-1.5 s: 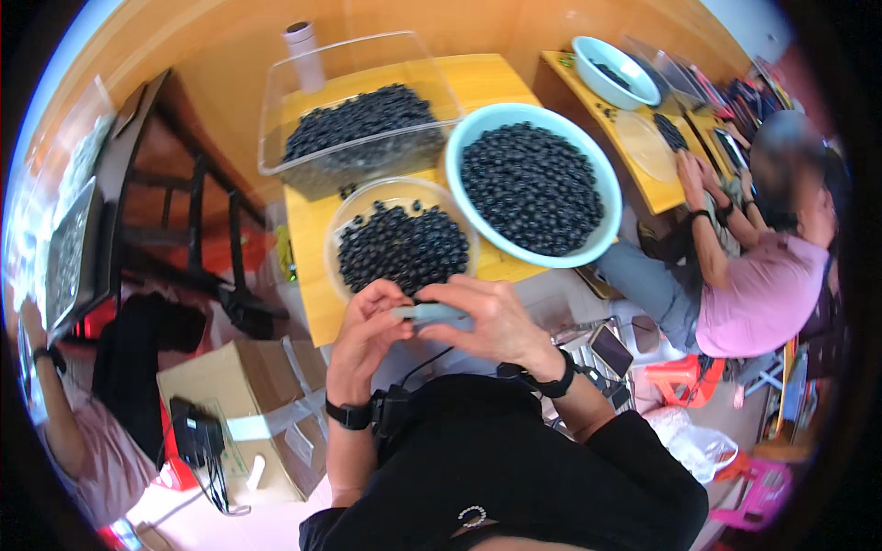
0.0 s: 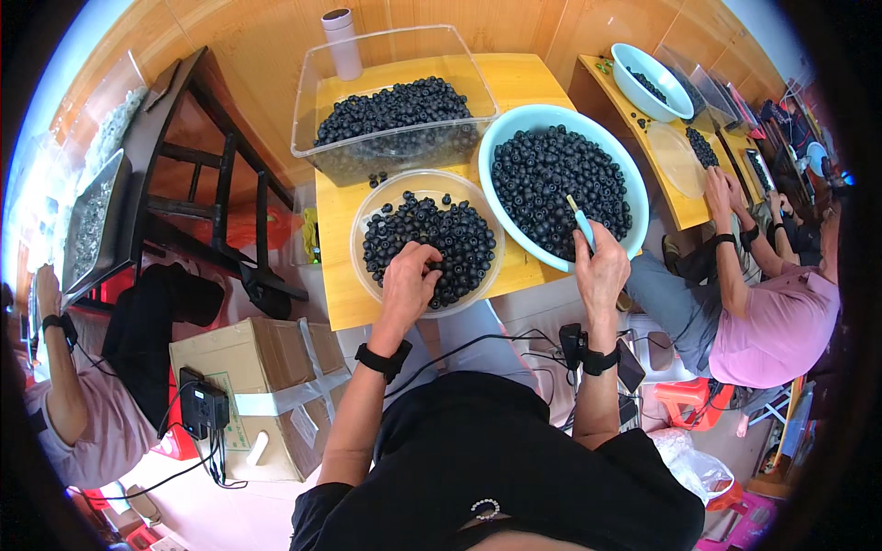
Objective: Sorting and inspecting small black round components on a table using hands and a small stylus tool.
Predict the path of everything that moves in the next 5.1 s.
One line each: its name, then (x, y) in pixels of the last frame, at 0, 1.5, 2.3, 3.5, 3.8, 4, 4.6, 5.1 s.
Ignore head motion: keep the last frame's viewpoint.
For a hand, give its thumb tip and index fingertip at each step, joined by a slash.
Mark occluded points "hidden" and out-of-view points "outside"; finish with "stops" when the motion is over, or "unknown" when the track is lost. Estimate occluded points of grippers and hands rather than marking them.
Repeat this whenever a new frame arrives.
light blue stylus tool: (583, 225) (465, 292) (478, 294) (587, 215) (586, 225) (589, 226) (555, 253) (474, 287)
small black round component: hidden (441, 283) (449, 300) hidden hidden hidden hidden hidden
small black round component: hidden hidden hidden hidden hidden hidden (415, 264) (438, 277)
left hand: (436, 274)/(436, 258) (427, 285)/(432, 273) (439, 301)/(439, 287) (404, 269)/(405, 263) (445, 274)/(442, 259) (451, 271)/(449, 256) (404, 261)/(416, 245) (426, 280)/(433, 263)
right hand: (581, 234)/(586, 225) (468, 306)/(467, 279) (465, 307)/(465, 283) (561, 224)/(555, 213) (558, 231)/(553, 223) (559, 232)/(553, 227) (531, 258)/(523, 253) (475, 300)/(473, 279)

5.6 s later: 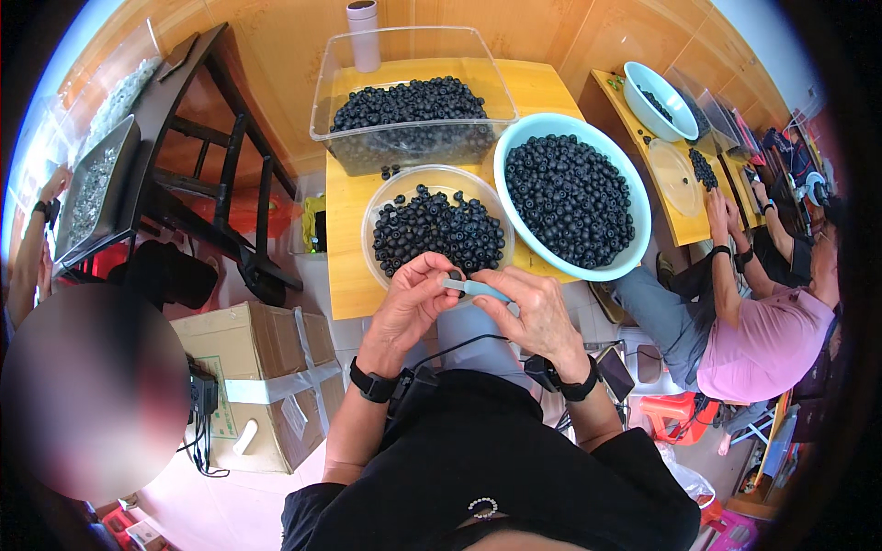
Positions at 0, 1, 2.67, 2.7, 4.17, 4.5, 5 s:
light blue stylus tool: (477, 288) (500, 269) (563, 224) (562, 223) (474, 288) (503, 251) (468, 294)
small black round component: hidden hidden hidden hidden (449, 276) (449, 300) (445, 280)
left hand: (442, 274)/(446, 265) (429, 285)/(430, 279) (446, 265)/(448, 252) (442, 262)/(445, 251) (436, 277)/(441, 267) (436, 299)/(442, 286) (430, 280)/(437, 271)
right hand: (477, 302)/(482, 279) (497, 276)/(500, 265) (550, 234)/(553, 225) (549, 234)/(553, 225) (477, 300)/(477, 280) (504, 265)/(506, 252) (475, 305)/(476, 284)

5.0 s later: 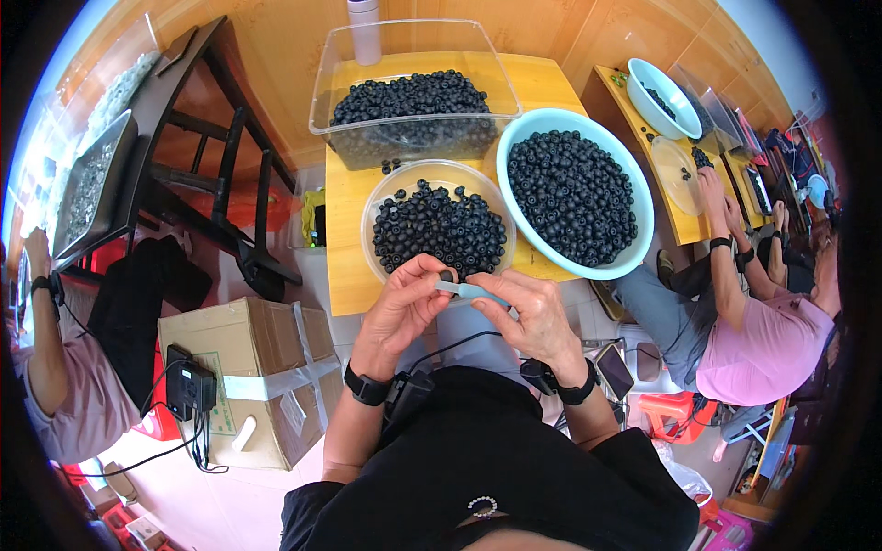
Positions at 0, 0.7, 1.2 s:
light blue stylus tool: (470, 291) (478, 302) (571, 234)
left hand: (431, 277)/(438, 267) (453, 297)/(454, 277) (415, 263)/(416, 248)
right hand: (477, 303)/(478, 281) (476, 306)/(475, 278) (568, 247)/(573, 229)

